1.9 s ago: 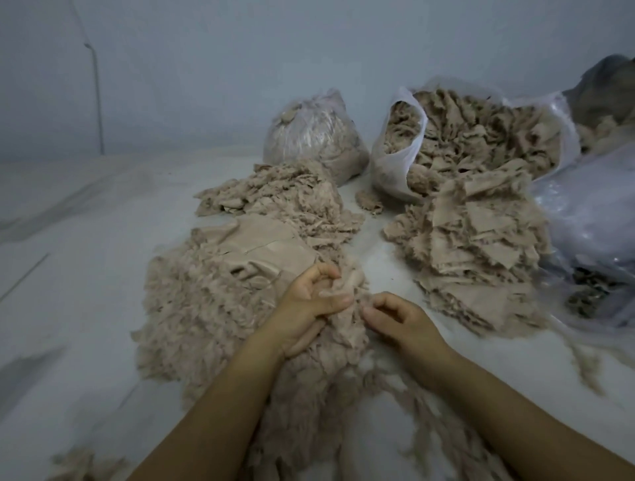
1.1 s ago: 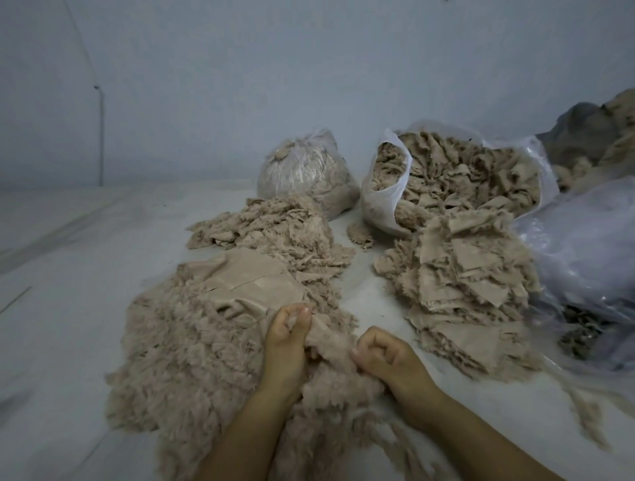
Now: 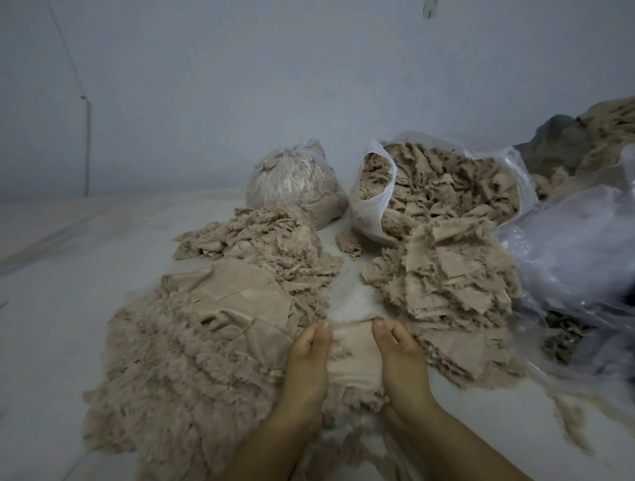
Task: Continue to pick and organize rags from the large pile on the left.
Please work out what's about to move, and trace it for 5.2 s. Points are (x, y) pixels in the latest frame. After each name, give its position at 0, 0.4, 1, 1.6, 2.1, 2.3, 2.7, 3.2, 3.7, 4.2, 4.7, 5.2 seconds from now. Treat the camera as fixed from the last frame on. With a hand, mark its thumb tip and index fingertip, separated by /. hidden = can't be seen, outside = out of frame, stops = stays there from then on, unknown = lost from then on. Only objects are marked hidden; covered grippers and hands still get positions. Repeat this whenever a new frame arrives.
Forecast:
beige frayed rag: (354, 362) (350, 379) (359, 390) (364, 370) (361, 357) (360, 380) (375, 365) (383, 353) (431, 369) stops
beige frayed rag: hidden hidden hidden hidden hidden hidden hidden hidden (332, 384) (328, 376) (328, 370) (305, 381)
left hand: (330, 321)/(344, 331) (344, 329)/(357, 339) (363, 351)/(354, 363) (326, 324)/(329, 346) (330, 334)/(334, 354) (339, 340)/(343, 358) (363, 370)/(361, 381) (351, 366)/(345, 386) (321, 326)/(344, 326) (279, 311)/(300, 320) (320, 327)/(328, 326) (302, 319)/(309, 329)
right hand: (372, 320)/(363, 331) (356, 327)/(360, 351) (358, 331)/(362, 350) (376, 320)/(362, 328) (383, 316)/(374, 332) (359, 328)/(358, 340) (388, 312)/(381, 315) (407, 302)/(397, 305) (345, 344)/(353, 343) (342, 346)/(351, 362) (342, 355)/(340, 334) (345, 342)/(335, 380)

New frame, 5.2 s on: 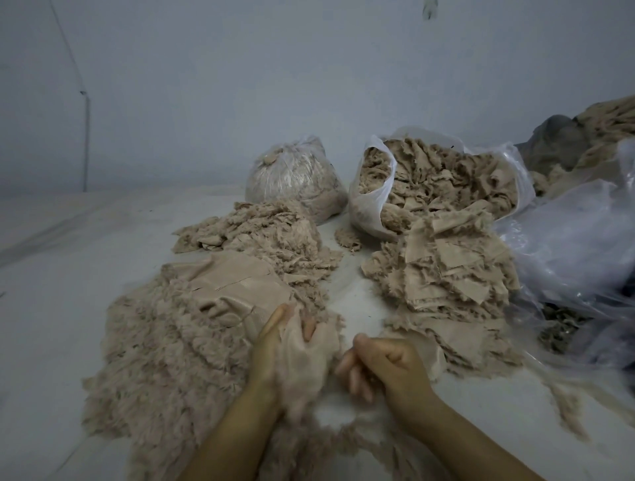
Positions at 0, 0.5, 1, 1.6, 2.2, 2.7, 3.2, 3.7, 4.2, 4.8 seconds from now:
beige frayed rag: (306, 365) (344, 372) (353, 380) (374, 351) (353, 348) (404, 353) stops
beige frayed rag: hidden hidden hidden hidden hidden hidden (262, 316) (299, 340) (330, 389) (349, 401)
left hand: (302, 308)/(309, 318) (322, 324)/(324, 315) (298, 314)/(296, 309) (306, 305)/(311, 329) (321, 318)/(326, 329) (317, 349)/(317, 362) (236, 299)/(241, 298) (265, 306)/(254, 344) (253, 322)/(256, 337) (344, 338)/(348, 349)
right hand: (345, 329)/(335, 366) (354, 329)/(354, 342) (358, 322)/(365, 349) (385, 308)/(372, 307) (378, 314)/(370, 318) (417, 314)/(430, 292) (325, 388)/(322, 394) (325, 349)/(308, 330) (338, 402)/(321, 386) (372, 356)/(356, 379)

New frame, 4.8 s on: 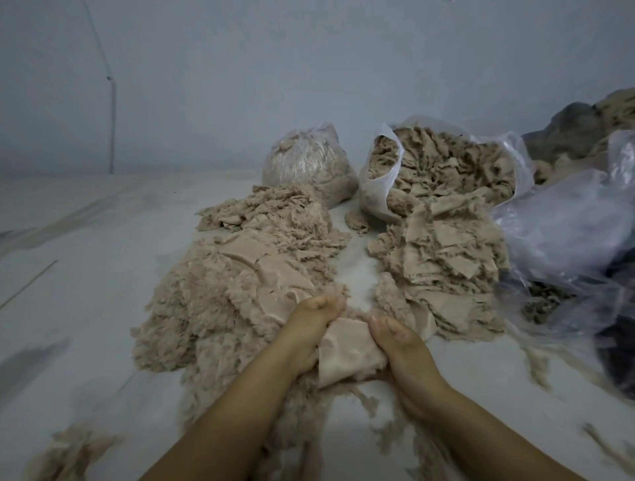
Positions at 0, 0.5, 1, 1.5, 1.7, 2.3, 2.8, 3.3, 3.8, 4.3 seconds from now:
beige frayed rag: (349, 350) (352, 351) (343, 350) (365, 366) (367, 348) (372, 344) (357, 355) (364, 345) (404, 321) (429, 320)
left hand: (347, 301)/(350, 309) (320, 269)/(324, 268) (350, 279)/(350, 297) (377, 330)/(365, 338) (367, 318)/(371, 332) (367, 313)/(364, 337) (350, 313)/(343, 331) (357, 298)/(358, 320) (318, 295)/(317, 320) (281, 294)/(288, 292)
right hand: (369, 313)/(356, 334) (358, 333)/(368, 349) (352, 330)/(364, 350) (362, 306)/(360, 312) (387, 296)/(385, 320) (407, 284)/(402, 303) (446, 285)/(444, 293) (370, 300)/(364, 318) (413, 280)/(409, 289) (343, 339)/(346, 345)

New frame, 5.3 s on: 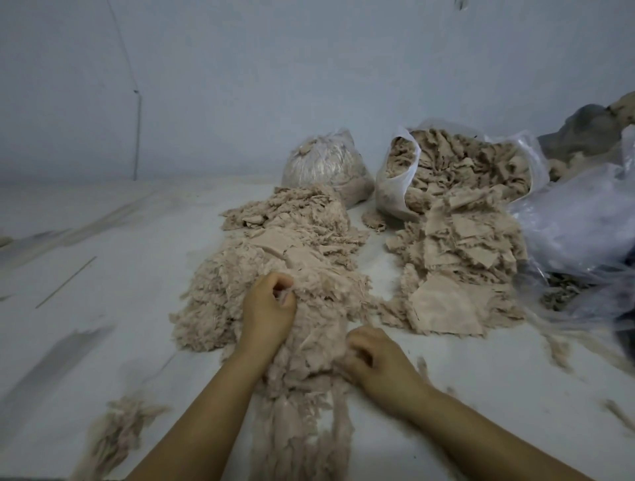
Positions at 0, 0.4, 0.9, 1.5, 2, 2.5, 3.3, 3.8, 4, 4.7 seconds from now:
beige frayed rag: (327, 352) (373, 343) (370, 358) (384, 346) (382, 344) (360, 324) (363, 343) (354, 346) (378, 328) (435, 296)
left hand: (285, 291)/(293, 286) (305, 306)/(319, 294) (326, 286)/(325, 303) (381, 293)/(380, 306) (381, 302)/(382, 321) (358, 283)/(363, 302) (374, 302)/(375, 321) (377, 301)/(381, 315) (362, 292)/(361, 314) (318, 343)/(322, 346)
right hand: (330, 357)/(353, 365) (381, 288)/(392, 318) (364, 317)/(371, 334) (375, 301)/(364, 296) (405, 292)/(408, 319) (393, 296)/(371, 327) (393, 295)/(398, 307) (381, 302)/(378, 304) (398, 286)/(407, 301) (325, 378)/(334, 365)

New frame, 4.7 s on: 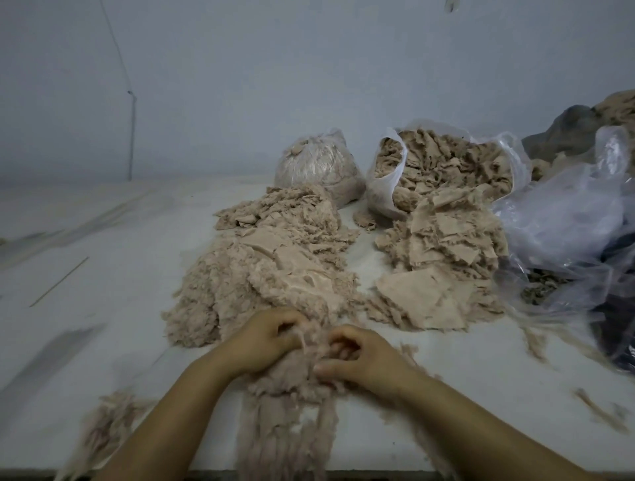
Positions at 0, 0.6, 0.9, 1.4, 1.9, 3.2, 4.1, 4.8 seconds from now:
beige frayed rag: (306, 357) (314, 330) (312, 328) (338, 319) (326, 318) (357, 275) (358, 289) (356, 317)
left hand: (305, 336)/(308, 338) (288, 284)/(305, 291) (301, 278)/(302, 302) (336, 338)/(331, 333) (309, 325)/(310, 328) (345, 254)/(342, 271) (355, 267)/(357, 274) (317, 266)/(324, 275)
right hand: (310, 368)/(319, 357) (335, 305)/(340, 319) (321, 314)/(336, 313) (367, 299)/(365, 305) (342, 296)/(344, 312) (338, 281)/(354, 265) (369, 281)/(359, 277) (365, 298)/(375, 300)

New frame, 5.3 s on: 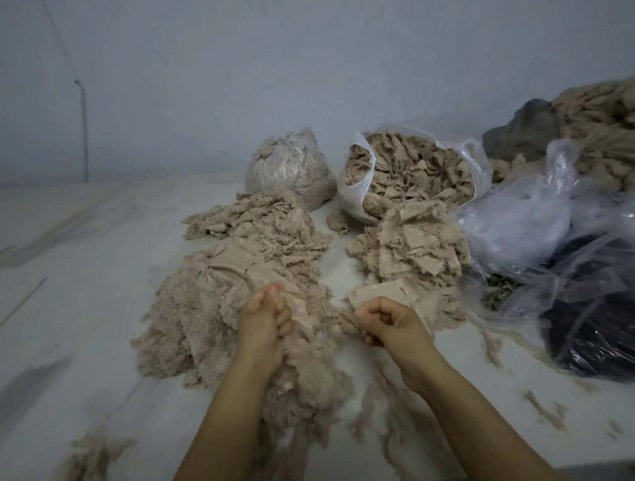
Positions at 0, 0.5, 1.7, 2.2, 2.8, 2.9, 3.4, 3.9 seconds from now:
beige frayed rag: (310, 362) (321, 350) (332, 311) (330, 321) (343, 313) (345, 312) (370, 293) (379, 296)
beige frayed rag: (299, 373) (299, 373) (299, 373) (299, 373) (299, 373) (299, 373) (299, 373) (307, 345)
left hand: (278, 288)/(288, 287) (285, 283)/(295, 282) (320, 293)/(326, 300) (326, 296)/(337, 304) (316, 297)/(323, 308) (315, 295)/(319, 312) (291, 284)/(298, 302) (308, 327)/(310, 326)
right hand: (353, 314)/(356, 321) (330, 319)/(331, 327) (351, 305)/(347, 318) (368, 282)/(364, 297) (359, 287)/(353, 294) (363, 283)/(357, 288) (388, 259)/(384, 258) (324, 317)/(323, 327)

